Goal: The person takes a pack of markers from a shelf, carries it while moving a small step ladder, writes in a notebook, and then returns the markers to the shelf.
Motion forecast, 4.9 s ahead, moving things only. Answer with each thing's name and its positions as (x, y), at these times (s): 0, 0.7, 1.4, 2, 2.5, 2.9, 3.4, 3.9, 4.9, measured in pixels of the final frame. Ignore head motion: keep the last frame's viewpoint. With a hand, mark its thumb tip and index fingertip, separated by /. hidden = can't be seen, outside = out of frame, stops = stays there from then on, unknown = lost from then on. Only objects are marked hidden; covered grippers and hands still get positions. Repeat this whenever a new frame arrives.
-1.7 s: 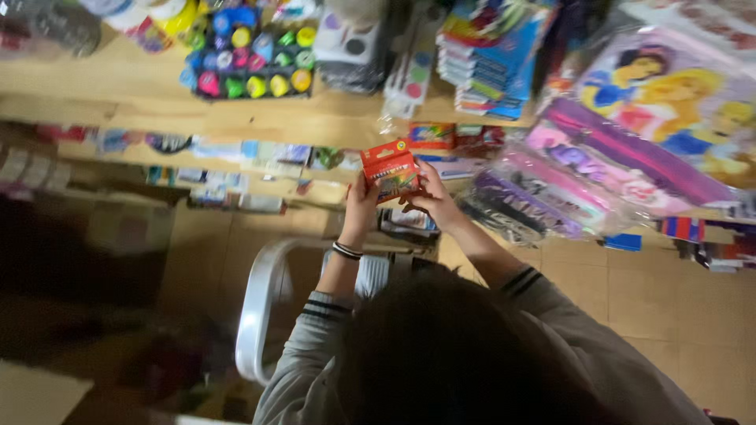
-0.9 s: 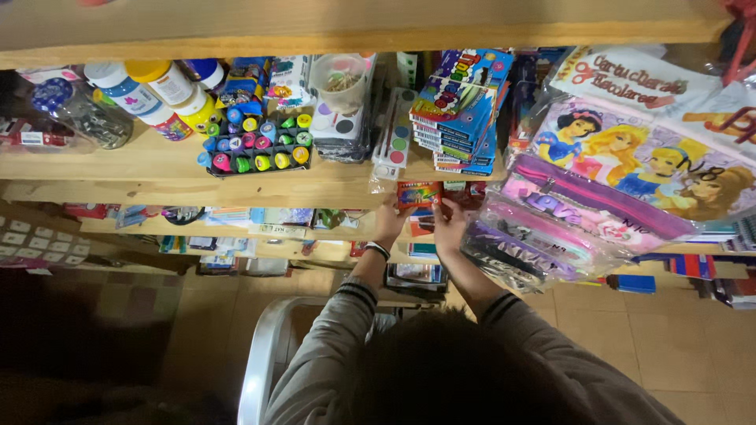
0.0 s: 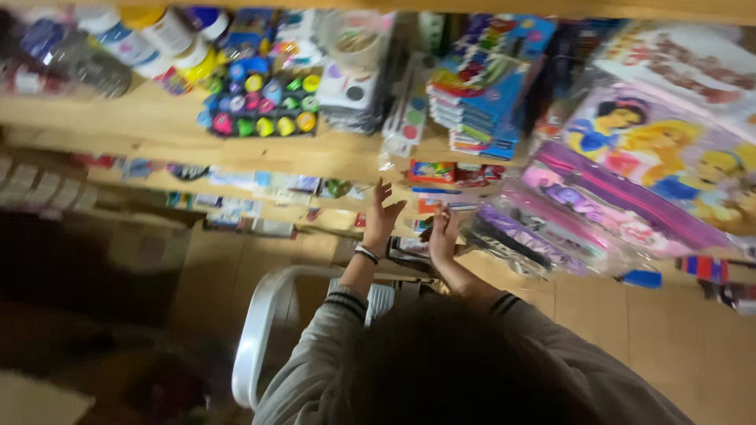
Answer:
small metal step ladder: (337, 313) (290, 365) (316, 360) (320, 354) (265, 327) (206, 314) (133, 302) (85, 294) (57, 291)
left hand: (405, 202)/(379, 179) outside (274, 400)/(269, 409) (263, 392)/(264, 397) (196, 369)/(202, 372) (130, 361)/(137, 363) (54, 342)/(55, 345) outside outside
right hand: (434, 209)/(440, 208) (303, 303)/(302, 290) (303, 296)/(302, 294) (292, 291)/(294, 286) (232, 272)/(237, 273) (172, 263)/(177, 263) (93, 252)/(102, 252) (39, 245)/(50, 242) (37, 237)/(40, 242)

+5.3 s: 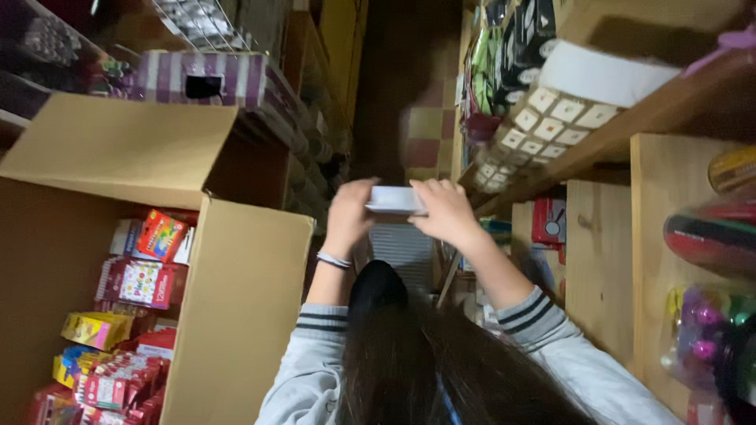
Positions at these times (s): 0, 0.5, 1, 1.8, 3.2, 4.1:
red marker pack: (161, 236) (161, 236) (161, 236) (161, 236) (150, 267) (290, 195)
left hand: (376, 214)/(377, 181) (397, 225)/(402, 183) (350, 274)/(349, 222) (64, 347)/(89, 337) (119, 284)/(130, 297) (266, 198)/(237, 184)
right hand: (412, 223)/(411, 187) (412, 213)/(412, 188) (366, 225)/(401, 216) (108, 285)/(117, 269) (118, 267)/(108, 240) (288, 172)/(284, 161)

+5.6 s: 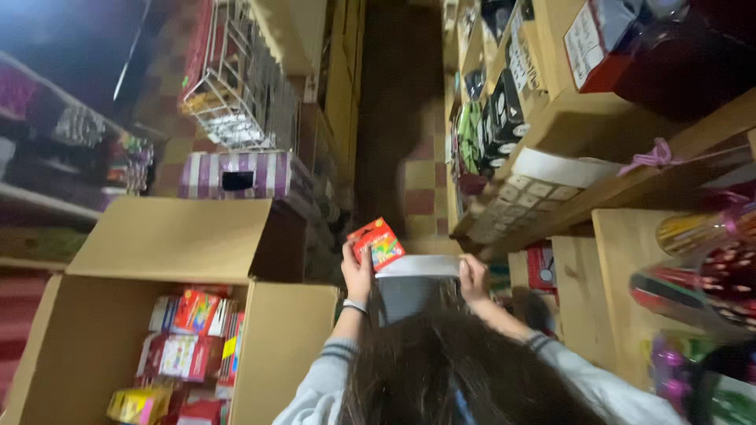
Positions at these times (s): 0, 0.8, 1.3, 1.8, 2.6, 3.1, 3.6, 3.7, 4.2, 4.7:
red marker pack: (377, 244) (376, 250) (383, 278) (387, 319) outside outside outside outside outside outside
small metal step ladder: (416, 293) (406, 322) (399, 363) (410, 392) outside outside outside outside outside outside
left hand: (366, 246)/(358, 237) (375, 246)/(358, 238) (378, 278)/(366, 263) (381, 318)/(371, 307) outside outside outside outside outside outside
right hand: (463, 261)/(455, 259) (464, 257)/(456, 254) (462, 270)/(452, 262) (457, 291)/(461, 289) outside outside outside outside outside outside

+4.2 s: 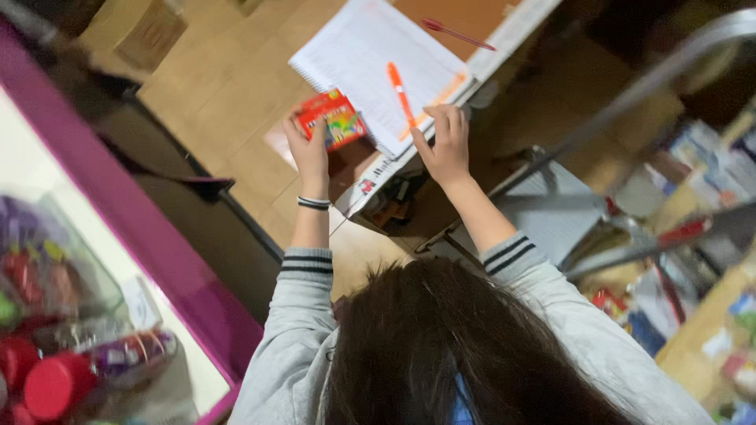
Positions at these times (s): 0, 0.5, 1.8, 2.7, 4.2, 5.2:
red marker pack: (330, 120) (332, 143) stops
orange highlighter: (402, 94) (392, 102) (415, 118) (415, 115) (480, 60) (466, 73)
left hand: (325, 118)/(302, 110) (333, 147)/(308, 139) (396, 157)/(392, 140) (387, 161)/(391, 147) stops
right hand: (410, 128)/(422, 111) (406, 114)/(405, 108) (400, 127)/(398, 122) (397, 125)/(403, 124) (455, 72)/(461, 71) (441, 85)/(445, 85)

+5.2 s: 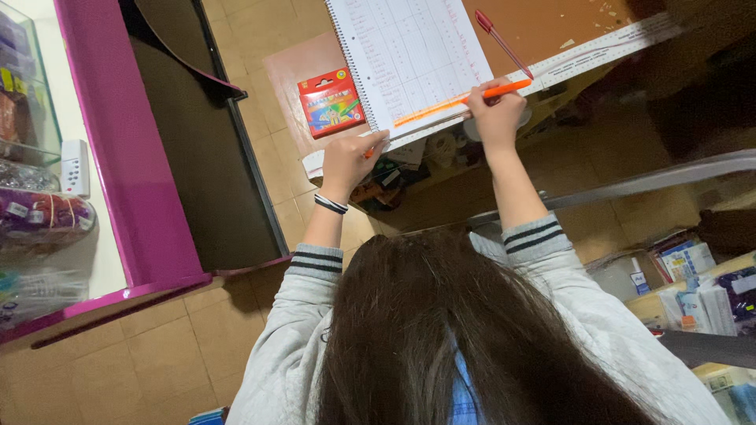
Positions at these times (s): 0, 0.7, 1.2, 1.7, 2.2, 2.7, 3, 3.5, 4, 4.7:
red marker pack: (331, 103) (331, 103) (331, 103) (331, 103) (331, 103) (331, 103) (331, 103) (334, 106) (530, 223) (678, 226)
small metal step ladder: (543, 233) (543, 233) (543, 233) (543, 233) (543, 233) (543, 233) (543, 233) (543, 233) (543, 233) (582, 293)
orange highlighter: (500, 90) (472, 97) (515, 84) (539, 85) (442, 107) (428, 130) (431, 107) (420, 83) stops
left hand: (383, 143)/(388, 133) (384, 140)/(385, 137) (384, 140)/(387, 136) (386, 139)/(369, 114) (407, 132)/(404, 119) (400, 138)/(407, 127) (388, 131)/(371, 87) (343, 144)/(317, 75) (537, 220)/(537, 218) (684, 235)/(698, 220)
right hand: (468, 91)/(472, 93) (446, 100)/(454, 107) (487, 83)/(490, 90) (516, 72)/(520, 77) (429, 107)/(436, 100) (406, 133)/(415, 122) (416, 104)/(424, 96) (402, 112)/(405, 87) (534, 233)/(554, 226) outside

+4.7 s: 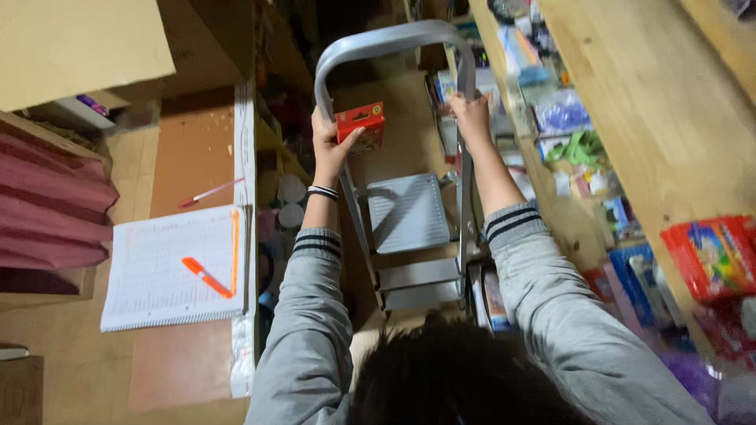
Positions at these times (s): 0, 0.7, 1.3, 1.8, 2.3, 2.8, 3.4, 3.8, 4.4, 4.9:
red marker pack: (360, 128) (360, 148) (348, 126) (403, 21) (626, 148) outside outside outside outside outside
small metal step ladder: (408, 192) (410, 210) (413, 221) stops
left hand: (363, 127)/(353, 119) (365, 153)/(351, 134) (348, 150)/(341, 136) (398, 81)/(394, 68) (616, 140)/(609, 154) (711, 261)/outside (734, 269)/(755, 235) (719, 267)/(742, 247) (733, 269)/(746, 252) (509, 82)/(510, 25)
right hand: (450, 95)/(454, 94) (457, 119)/(459, 122) (452, 127)/(455, 129) (456, 127)/(471, 126) (628, 203)/(607, 192) (736, 310)/outside (753, 305)/outside (748, 311)/outside outside (502, 99)/(524, 83)

